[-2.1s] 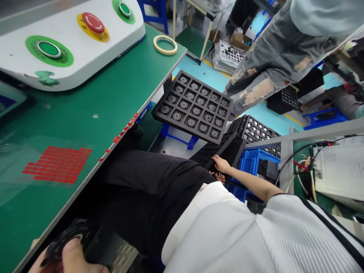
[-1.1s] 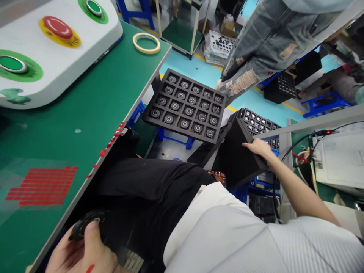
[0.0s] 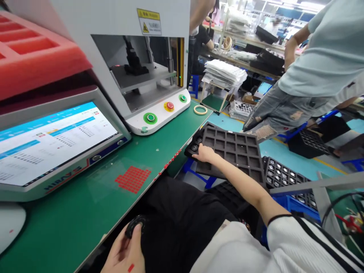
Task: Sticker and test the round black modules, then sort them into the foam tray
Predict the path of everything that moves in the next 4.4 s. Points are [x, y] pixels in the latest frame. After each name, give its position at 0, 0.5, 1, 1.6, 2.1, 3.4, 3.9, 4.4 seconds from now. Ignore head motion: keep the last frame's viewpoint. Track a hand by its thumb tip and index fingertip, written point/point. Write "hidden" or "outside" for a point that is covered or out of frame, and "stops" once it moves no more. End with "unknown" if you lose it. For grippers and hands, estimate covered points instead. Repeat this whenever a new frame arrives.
black foam compartment tray: [232, 154] [225, 148] [165, 250] stops
round black module: [135, 226] [152, 201] [158, 189] [200, 144] hidden hidden hidden [169, 204]
small red sticker: [131, 267] [138, 250] [160, 229] [167, 222] [151, 255] hidden hidden outside
small red sticker: [141, 265] [139, 263] [160, 242] [166, 232] [156, 269] hidden hidden hidden
left hand: [139, 226]/[125, 226] [151, 210]/[145, 209] [170, 195]/[165, 197] [173, 191]/[176, 190] [146, 222]/[150, 215] unknown
right hand: [196, 156]/[199, 150] [205, 167]/[204, 154] [186, 178]/[181, 171] [200, 144]/[200, 142] unknown

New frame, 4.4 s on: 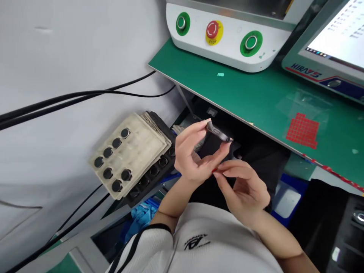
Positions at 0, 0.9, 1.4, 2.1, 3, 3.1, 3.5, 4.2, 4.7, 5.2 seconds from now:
round black module: [218, 133] hidden [253, 173] [247, 168] [228, 163] [227, 163] [230, 169] [236, 182] [229, 178] [238, 180]
small red sticker: [216, 171] [252, 175] [252, 179] hidden hidden hidden [232, 166] hidden hidden hidden
small red sticker: [151, 185] [194, 186] [196, 191] [197, 188] [194, 183] [195, 188] [207, 206] hidden hidden hidden
left hand: [226, 144]/[202, 133] [237, 173]/[233, 137] [244, 192]/[252, 158] [243, 190]/[253, 157] [224, 152]/[234, 157] [227, 154]/[233, 160] [235, 170]/[245, 167] [248, 188]/[263, 173] [238, 184]/[247, 172] [242, 187]/[252, 174]
right hand: [218, 175]/[223, 177] [247, 175]/[273, 181] [248, 177]/[270, 178] [246, 173]/[268, 183] [268, 175]/[276, 181] [263, 179]/[271, 186] [241, 176]/[245, 165] [246, 180]/[244, 170] [241, 173]/[238, 170] [245, 178]/[241, 171]

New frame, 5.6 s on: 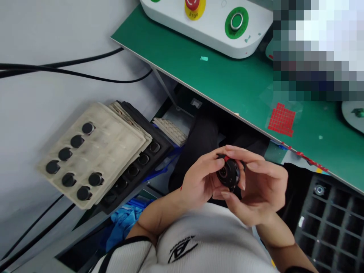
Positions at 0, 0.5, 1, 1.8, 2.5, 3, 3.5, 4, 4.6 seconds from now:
round black module: [229, 173] [235, 175] [258, 173] [252, 102] stops
round black module: [95, 179] [95, 179] [95, 179] [95, 179] [95, 179] [95, 179] [95, 179] [94, 182] [134, 166]
small red sticker: [226, 159] [246, 160] [263, 161] hidden hidden hidden [260, 104] [260, 104] hidden
small red sticker: hidden [189, 186] [218, 185] [237, 120] [263, 167] [260, 181] [259, 174] [257, 169] [262, 165]
left hand: [227, 156]/[237, 166] [232, 154]/[240, 171] [261, 157]/[263, 168] [251, 100]/[248, 98] [266, 146]/[263, 159] [280, 156]/[265, 171] [136, 140]/[139, 147] [100, 188]/[96, 179] [137, 178]/[110, 157]
right hand: [223, 191]/[255, 166] [229, 194]/[266, 168] [246, 189]/[291, 170] [284, 158]/[291, 158] [259, 170]/[281, 180] [258, 182]/[275, 199] unknown

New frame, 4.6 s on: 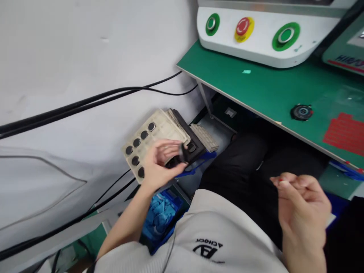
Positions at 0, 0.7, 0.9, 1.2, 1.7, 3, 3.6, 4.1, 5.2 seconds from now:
round black module: [183, 154] [312, 188] [324, 186] [301, 189] [311, 184] [315, 184] [297, 160] [303, 170] [320, 178]
small red sticker: [312, 175] [323, 167] [342, 166] [311, 153] [330, 196] [319, 191] [315, 179] [311, 170] [322, 163]
left hand: [184, 163]/[171, 144] [295, 198]/[300, 190] [295, 171]/[284, 168] [289, 199]/[282, 175] [302, 208]/[336, 168] [309, 205]/[347, 174] [303, 152]/[312, 162] [307, 175]/[320, 177] [330, 165]/[333, 185]
right hand: [278, 181]/[298, 186] [329, 189]/[348, 178] [322, 192]/outside [295, 197]/[356, 149] [335, 195]/outside [326, 189]/[337, 184] [341, 189]/[360, 193] [315, 174]/[316, 154] [321, 200]/outside

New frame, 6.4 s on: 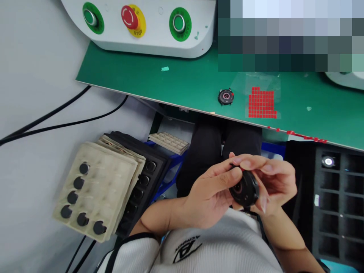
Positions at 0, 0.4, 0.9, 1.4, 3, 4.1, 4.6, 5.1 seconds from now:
round black module: [226, 96] [226, 96] [226, 96] [227, 96] [239, 80] [242, 81] stops
round black module: [245, 187] [242, 180] [253, 133] [293, 121] [298, 84] [277, 93] stops
round black module: hidden hidden outside outside hidden hidden hidden [176, 78]
left hand: [245, 167]/[250, 185] [245, 160]/[253, 180] [253, 116]/[261, 143] [218, 101]/[233, 97] [243, 89]/[250, 81] unknown
right hand: [245, 213]/[267, 172] [231, 202]/[269, 158] [240, 155]/[275, 124] [273, 133]/[316, 114] [286, 82]/[290, 72] outside outside outside

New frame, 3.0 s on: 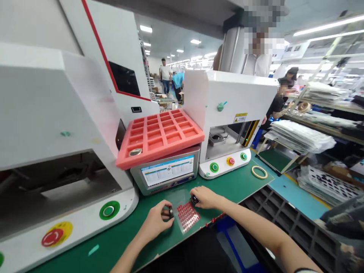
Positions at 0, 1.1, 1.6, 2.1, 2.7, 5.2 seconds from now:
round black module: [195, 199] [193, 201] [193, 201] [193, 201] [193, 201] [217, 135]
round black module: hidden hidden hidden [112, 249] [122, 250] [122, 250]
round black module: [216, 137] [216, 137] [216, 137] [219, 133] [227, 191] [227, 193]
right hand: [189, 202]/[188, 195] [237, 195]/[235, 195] [217, 138]/[218, 135] [216, 132]/[217, 130] [225, 193]/[223, 189] [213, 135]/[213, 133]

